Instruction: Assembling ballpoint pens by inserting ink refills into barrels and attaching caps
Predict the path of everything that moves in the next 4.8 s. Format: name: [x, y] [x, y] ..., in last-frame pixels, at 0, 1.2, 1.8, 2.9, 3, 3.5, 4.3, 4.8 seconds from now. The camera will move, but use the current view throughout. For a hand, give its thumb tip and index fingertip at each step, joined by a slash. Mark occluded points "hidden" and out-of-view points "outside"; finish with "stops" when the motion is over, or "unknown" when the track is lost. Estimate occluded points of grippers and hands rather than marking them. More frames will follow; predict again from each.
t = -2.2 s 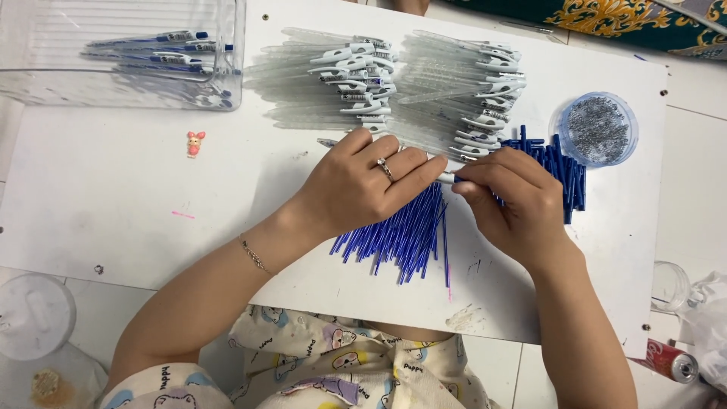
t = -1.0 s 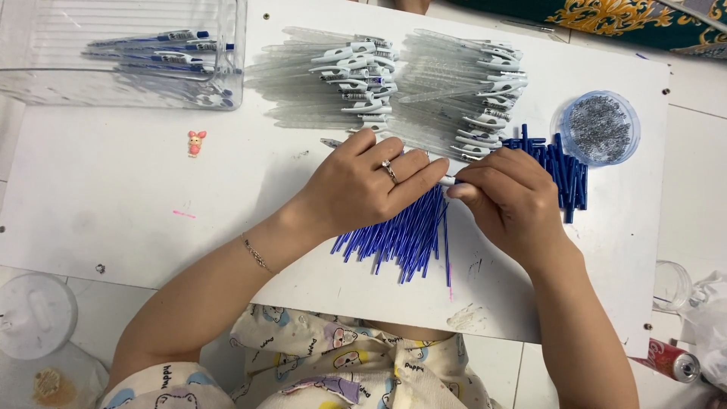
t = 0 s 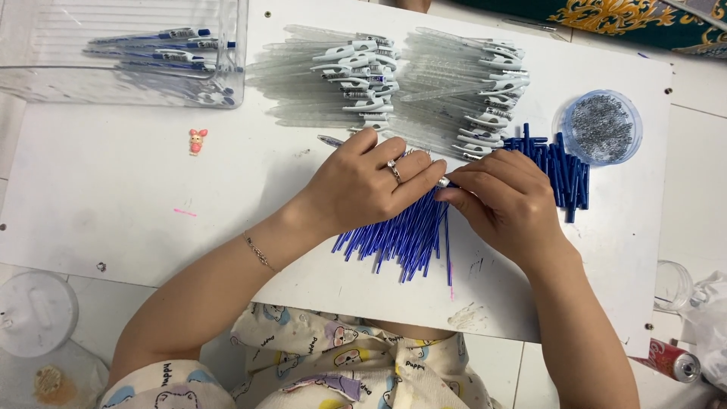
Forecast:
clear pen with white clip and blue cap: [390, 161] [410, 153] [409, 160] [139, 33] [117, 22] stops
left hand: [435, 165]/[437, 166] [418, 143]/[428, 144] [408, 140]/[434, 154] unknown
right hand: [437, 186]/[448, 182] [483, 153]/[479, 150] [483, 161]/[483, 170] [476, 160]/[480, 155] [502, 141]/[504, 141] [591, 127]/[601, 112] [623, 117]/[619, 113] [613, 127]/[612, 118]

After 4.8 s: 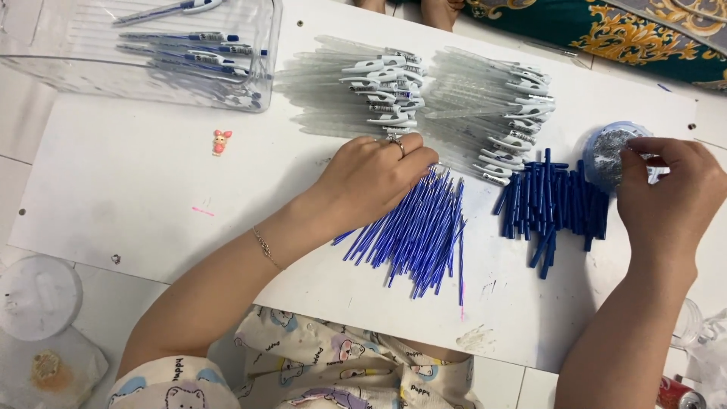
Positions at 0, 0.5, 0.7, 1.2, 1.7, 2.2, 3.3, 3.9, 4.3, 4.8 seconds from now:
thin blue ink refill: [390, 203] [390, 204] [397, 169] [417, 180] [421, 183] [441, 189] [558, 169] [553, 169] [512, 188] [509, 143]
small metal spring: hidden hidden hidden [468, 187] [459, 187] hidden [489, 179] [480, 187] hidden hidden
left hand: [419, 159]/[422, 165] [406, 155]/[428, 162] [436, 166]/[427, 166] [440, 177]/[450, 178] [436, 183]/[458, 177] [452, 190]/[465, 164] [431, 135]/[437, 137] [458, 193]/[461, 184] [455, 201]/[467, 183] [437, 179]/[459, 147]
right hand: [630, 154]/[630, 145] [608, 140]/[607, 133] [484, 179]/[492, 179] [467, 187]/[476, 189] [460, 191]/[467, 192] [460, 190]/[458, 189] [512, 172]/[516, 178] [516, 174]/[512, 176] [479, 206]/[483, 190] [509, 211]/[488, 197]

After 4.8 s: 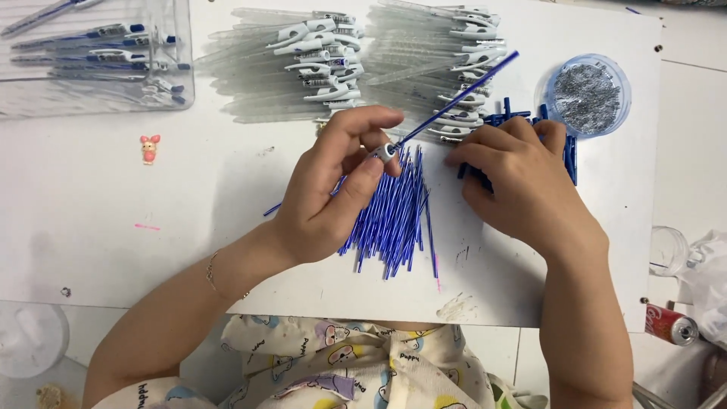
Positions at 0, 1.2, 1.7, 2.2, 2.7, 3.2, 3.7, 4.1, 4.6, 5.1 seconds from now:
clear pen barrel with white clip: [366, 166] [380, 159] [354, 159] [337, 165] [326, 169] [338, 179] [339, 170] [248, 57] [156, 44] [59, 30]
thin blue ink refill: [449, 106] hidden hidden hidden [336, 169] hidden hidden hidden hidden hidden
thin blue ink refill: hidden hidden hidden hidden hidden hidden hidden [305, 193] [305, 193] [326, 186]
dark blue tube cap: hidden [476, 133] [462, 145] [447, 159] [435, 170] [416, 192] [409, 192] [322, 137] [218, 71] [117, 6]
left hand: [376, 161]/[396, 119] [401, 172]/[409, 148] [402, 159]/[395, 145] [381, 146]/[376, 178] [383, 141]/[363, 191] [393, 163]/[366, 210] [398, 164]/[375, 197] [231, 33]/[241, 30] [94, 31]/outside [340, 187]/[319, 191]
right hand: [476, 176]/[452, 164] [492, 128]/[494, 116] [495, 136]/[509, 138] [467, 161]/[483, 155] [448, 177]/[460, 175] [412, 197]/[426, 193] [403, 188]/[409, 188] [413, 183]/[412, 167] [446, 149]/[427, 132] [585, 102]/[597, 74]

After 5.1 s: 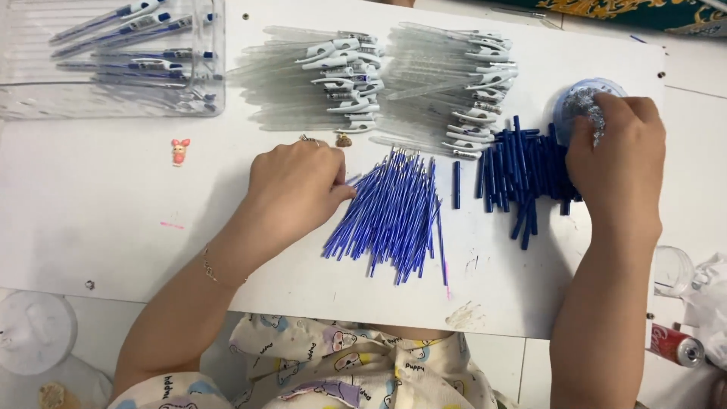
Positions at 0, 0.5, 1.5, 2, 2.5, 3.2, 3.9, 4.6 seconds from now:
clear pen barrel with white clip: hidden hidden hidden hidden hidden [414, 80] [412, 87] [423, 117]
thin blue ink refill: [341, 187] [354, 175] [400, 184] [457, 156] [535, 122] [528, 96] [519, 98] [431, 117]
small metal spring: hidden hidden [439, 164] [475, 125] [510, 87] hidden hidden hidden
left hand: [353, 190]/[332, 193] [359, 174]/[344, 188] [405, 180]/[413, 184] [399, 123]/[401, 121] [396, 86]/[394, 78] [335, 52]/[356, 60] [331, 50]/[358, 66] [387, 92]/[392, 95]
right hand: [588, 119]/[599, 93] [598, 101]/[602, 102] [412, 184]/[427, 143] [433, 168]/[435, 156] [523, 102]/[526, 81] [548, 94]/[536, 81] [562, 100]/[538, 85] [495, 130]/[503, 98]

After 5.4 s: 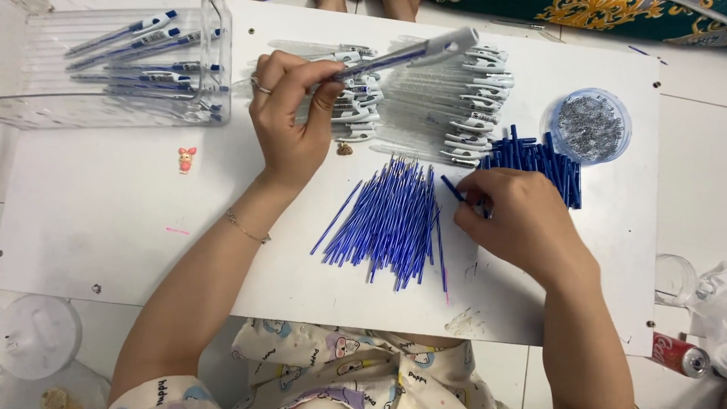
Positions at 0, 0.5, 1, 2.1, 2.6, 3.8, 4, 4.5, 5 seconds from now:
clear pen barrel with white clip: [392, 58] [414, 106] [418, 106] [411, 131] [407, 139] [416, 139] [416, 140] hidden hidden
thin blue ink refill: [384, 61] [408, 104] [413, 106] [408, 130] [405, 138] [418, 137] [417, 138] hidden hidden
dark blue tube cap: [457, 193] [509, 136] [516, 125] [483, 157] [473, 172] hidden hidden hidden hidden
left hand: [337, 75]/[340, 67] [342, 85]/[353, 86] [351, 88]/[357, 89] [344, 92]/[373, 102] [352, 95]/[368, 104] [361, 101]/[378, 111] [348, 101]/[376, 112] [8, 65]/outside unknown
right hand: [467, 210]/[462, 199] [520, 145]/[514, 136] [528, 135]/[527, 131] [470, 161]/[482, 141] [468, 183]/[465, 159] [491, 160]/[490, 176] [489, 166]/[496, 161] [496, 142]/[500, 134] [583, 126]/[586, 115]

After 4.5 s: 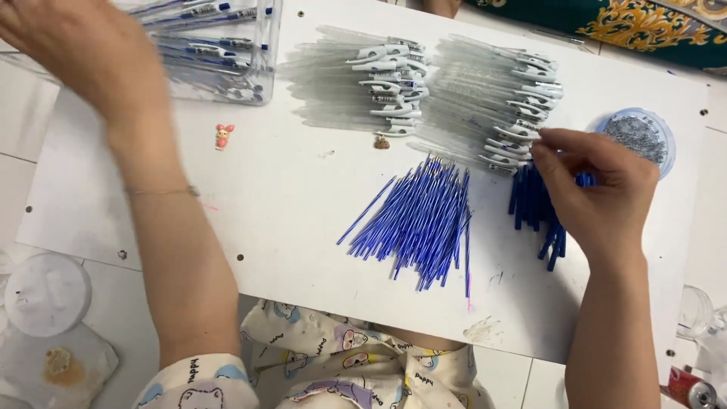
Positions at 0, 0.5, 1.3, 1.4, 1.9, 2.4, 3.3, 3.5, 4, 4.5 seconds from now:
thin blue ink refill: [366, 210] [366, 210] [367, 200] [366, 200] [402, 153] [421, 159] [431, 164] [512, 152] [638, 135] [661, 128]
small metal spring: hidden hidden hidden hidden hidden [495, 163] hidden hidden [564, 127] [573, 133]
right hand: [540, 145]/[546, 137] [624, 140]/[629, 129] [655, 129]/[652, 129] [661, 136]/[658, 124] [576, 131]/[605, 105] [505, 160]/[561, 127] [498, 167]/[481, 167] [554, 140]/[537, 144] [589, 130]/[594, 130] [608, 127]/[605, 132]

